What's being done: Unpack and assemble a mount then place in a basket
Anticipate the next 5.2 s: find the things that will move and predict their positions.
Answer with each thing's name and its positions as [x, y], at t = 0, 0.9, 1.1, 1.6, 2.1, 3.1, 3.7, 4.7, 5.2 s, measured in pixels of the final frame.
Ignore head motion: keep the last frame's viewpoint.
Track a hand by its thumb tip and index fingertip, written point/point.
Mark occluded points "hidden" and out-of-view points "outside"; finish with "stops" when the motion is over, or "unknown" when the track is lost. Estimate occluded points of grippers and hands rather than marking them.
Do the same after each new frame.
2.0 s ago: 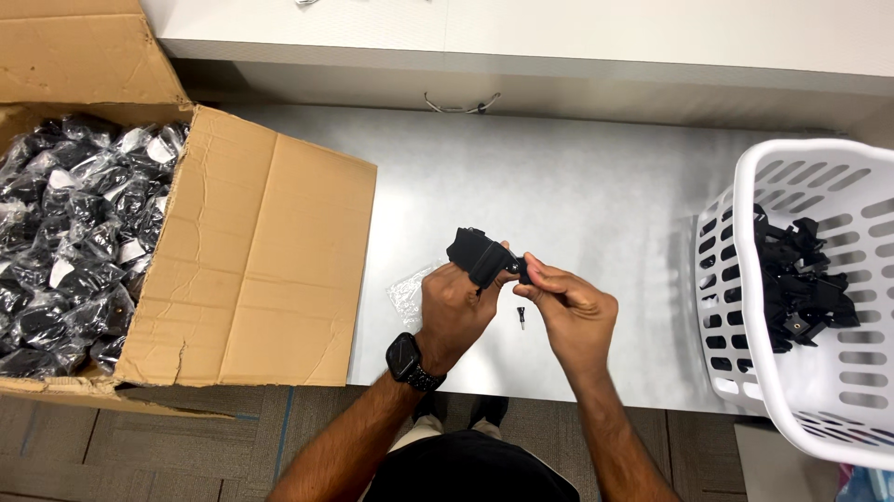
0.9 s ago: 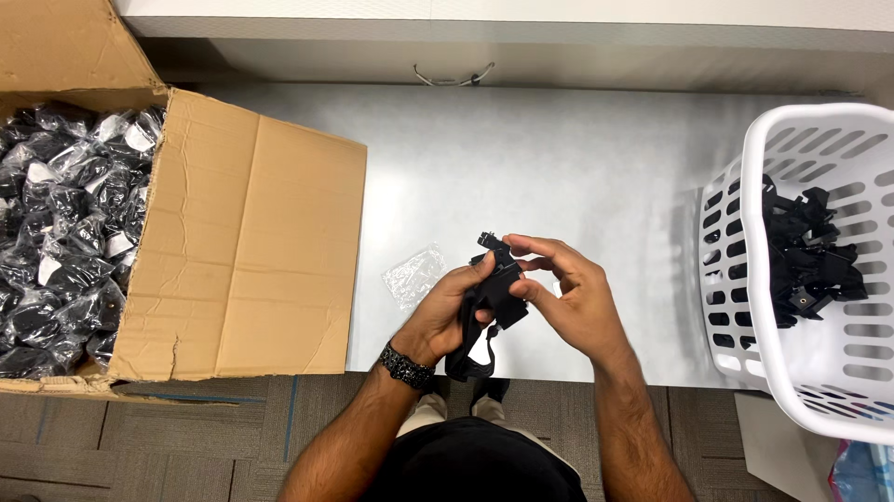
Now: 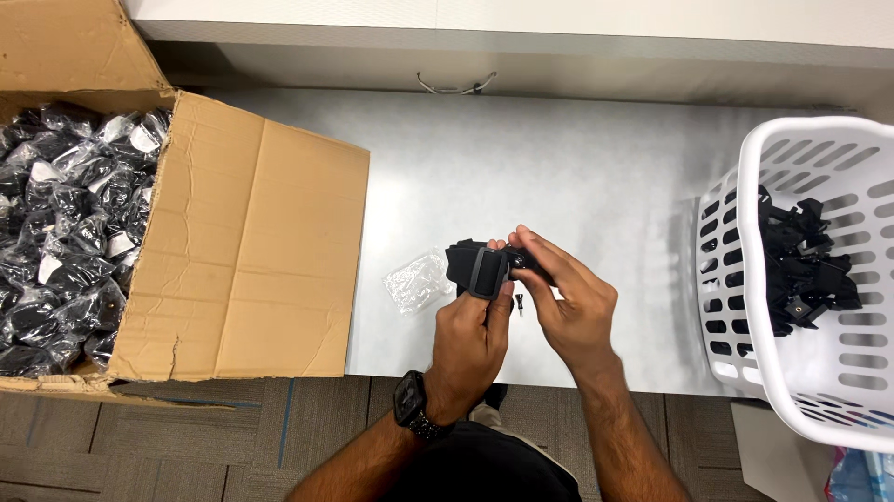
black head strap mount: [482, 268] [479, 260] [474, 245] [493, 275] [497, 279] [485, 297] [492, 299] [490, 297] [475, 290]
black thumb screw: [520, 303] [520, 303] [520, 303] hidden hidden [515, 299] [534, 278] [526, 280] [534, 292]
left hand: [511, 274]/[513, 308] [520, 258]/[504, 283] [511, 254]/[489, 291] [499, 242]/[505, 262] [499, 246]/[514, 266] [487, 273]/[494, 284] [490, 274]/[499, 280] [492, 271]/[498, 268] [495, 287]/[494, 263]
right hand: [517, 265]/[520, 238] [527, 264]/[524, 236] [518, 262]/[518, 233] [495, 288]/[511, 230] [500, 294]/[513, 233] [516, 302]/[518, 297] [544, 285]/[550, 266] [536, 294]/[544, 278] [542, 308]/[548, 290]

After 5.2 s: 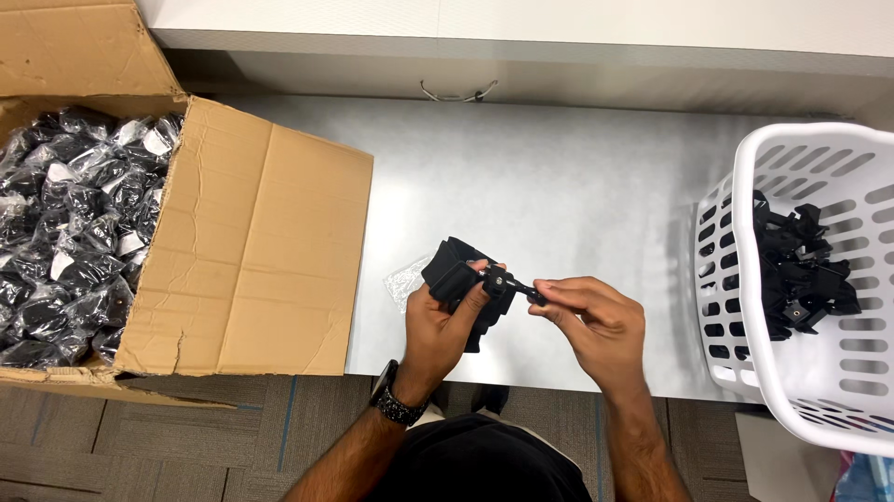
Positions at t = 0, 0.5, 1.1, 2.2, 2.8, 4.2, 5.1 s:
black head strap mount: [468, 286] [475, 291] [474, 289] [474, 287] [475, 292] [461, 285] [422, 273]
black thumb screw: [527, 290] [523, 287] [510, 278] [513, 277] [517, 285] [498, 276] [486, 285]
left hand: [488, 284]/[487, 261] [496, 285]/[499, 261] [487, 279]/[488, 253] [494, 279]/[494, 256] [500, 287]/[496, 258] [473, 272]/[471, 255] [444, 276]/[436, 280]
right hand: [534, 305]/[539, 287] [538, 299]/[528, 281] [531, 292]/[518, 272] [532, 290]/[516, 273] [532, 290]/[514, 276] [508, 273]/[500, 287] [489, 292]/[489, 282]

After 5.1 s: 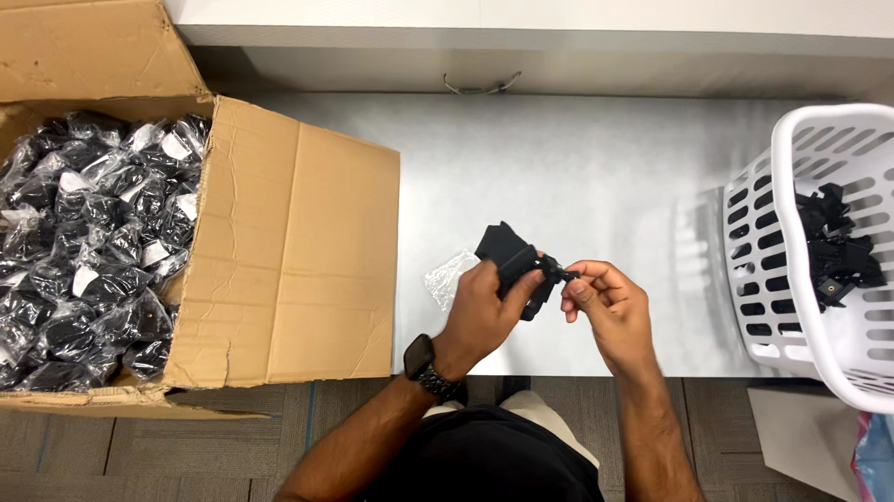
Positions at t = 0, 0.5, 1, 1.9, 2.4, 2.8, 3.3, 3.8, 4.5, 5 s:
black head strap mount: [517, 265] [535, 275] [604, 232] [614, 240] [582, 286] [568, 291] [597, 302] [636, 305] [610, 308] [578, 313]
black thumb screw: [566, 275] [582, 278] [646, 205] [653, 219] [622, 273] [607, 291] [631, 296] [664, 292] [648, 307] [613, 309]
left hand: [544, 266]/[530, 271] [555, 270]/[546, 273] [613, 216]/[601, 205] [625, 227]/[610, 215] [593, 267]/[589, 260] [586, 280]/[580, 270] [617, 288]/[607, 275] [656, 293]/[642, 281] [631, 303]/[619, 290] [596, 305]/[588, 294]
right hand: [572, 281]/[567, 271] [595, 285]/[585, 283] [537, 362]/[537, 320] [583, 354]/[554, 321] [625, 287]/[634, 265] [610, 308]/[620, 287] [638, 308]/[643, 296] [670, 306]/[672, 289] [650, 315]/[643, 304] [615, 317]/[611, 320]

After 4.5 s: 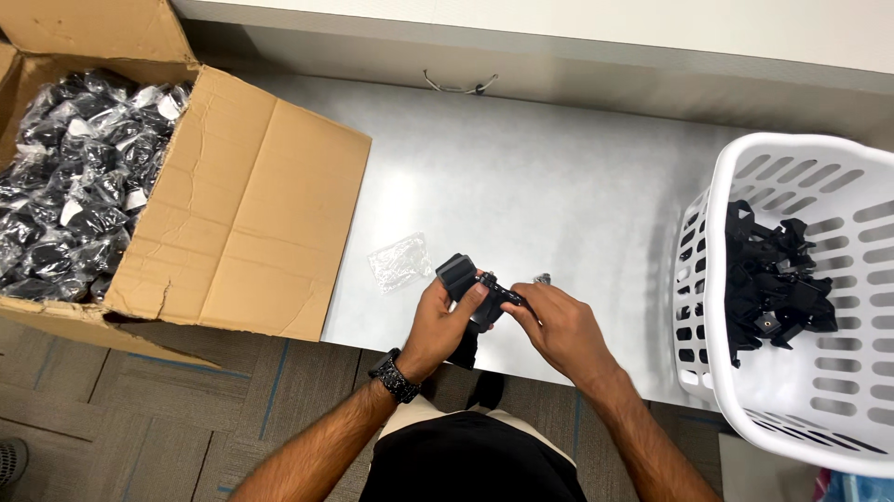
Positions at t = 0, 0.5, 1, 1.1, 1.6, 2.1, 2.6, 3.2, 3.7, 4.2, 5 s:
black head strap mount: [474, 291] [448, 293] [445, 285] [441, 284] [439, 284] [436, 273] [435, 270] [434, 274] [438, 275] [448, 279] [447, 275]
black thumb screw: [511, 296] [488, 297] [480, 283] [479, 282] [477, 285] [475, 275] [477, 272] [478, 275] [481, 278] [490, 284] [486, 277]
left hand: [489, 288]/[489, 277] [461, 286]/[464, 278] [460, 278]/[462, 266] [454, 272]/[457, 264] [452, 273]/[454, 264] [451, 266]/[454, 255] [452, 264]/[448, 256] [452, 267]/[448, 261] [458, 271]/[452, 265] stops
right hand: [509, 303]/[510, 293] [484, 302]/[488, 307] [492, 283]/[489, 312] [481, 292]/[489, 296] [491, 272]/[484, 320] [486, 263]/[481, 304] [478, 274]/[480, 285] [478, 282]/[487, 281] [488, 280]/[488, 296] [504, 270]/[493, 315] [497, 272]/[490, 301]

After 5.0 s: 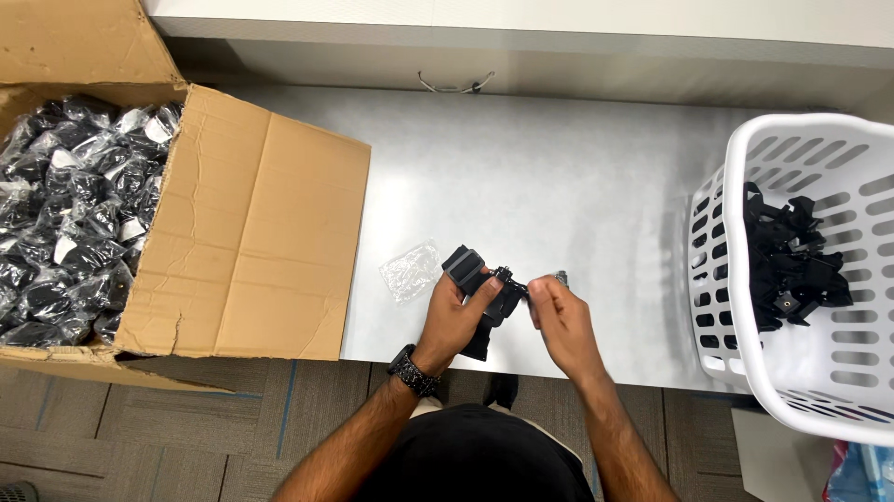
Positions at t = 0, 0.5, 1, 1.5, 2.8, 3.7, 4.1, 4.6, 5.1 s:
black head strap mount: [482, 287] [485, 284] [477, 281] [478, 276] [497, 283] [476, 311] stops
black thumb screw: [521, 286] [522, 282] [519, 285] [515, 285] [515, 310] [496, 323] hidden hidden hidden
black clip in clear plastic bag: [560, 280] [560, 280] [560, 280] [560, 280] [560, 291] [542, 292] [537, 309] [514, 285] [509, 286]
left hand: [501, 282]/[491, 275] [500, 278]/[492, 273] [499, 274]/[496, 270] [496, 275]/[490, 269] [494, 302]/[491, 289] [481, 323]/[470, 313] [465, 317]/[455, 301] [501, 295]/[493, 274] [485, 285]/[482, 284]
right hand: [533, 281]/[527, 309] [534, 278]/[528, 313] [513, 289]/[526, 300] [530, 275]/[525, 309] [567, 272]/[571, 277] [544, 307]/[545, 305] [537, 328]/[542, 317] [525, 303]/[535, 284] [523, 299]/[532, 278]

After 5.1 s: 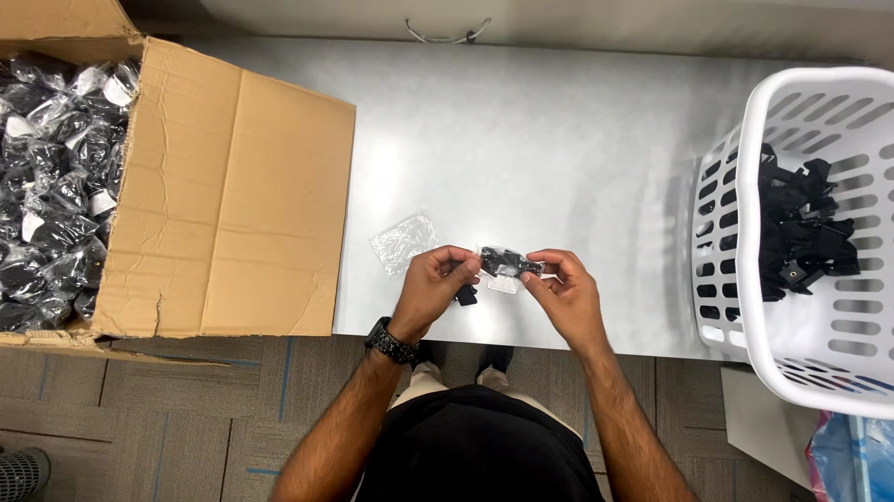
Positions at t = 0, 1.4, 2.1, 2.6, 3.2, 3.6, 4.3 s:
black clip in clear plastic bag: [506, 264] [485, 281] [492, 272] [489, 273] [486, 278] [484, 284] [503, 267]
left hand: [480, 263]/[478, 261] [481, 268]/[494, 266] [493, 276]/[495, 268] [477, 260]/[480, 256] [480, 264]/[482, 260] [479, 262]/[480, 262] [490, 295]/[472, 229]
right hand: [520, 277]/[531, 254] [498, 288]/[499, 269] [500, 279]/[503, 279] [499, 273]/[496, 260] [492, 268]/[495, 267] [494, 266]/[495, 270] [543, 252]/[541, 252]

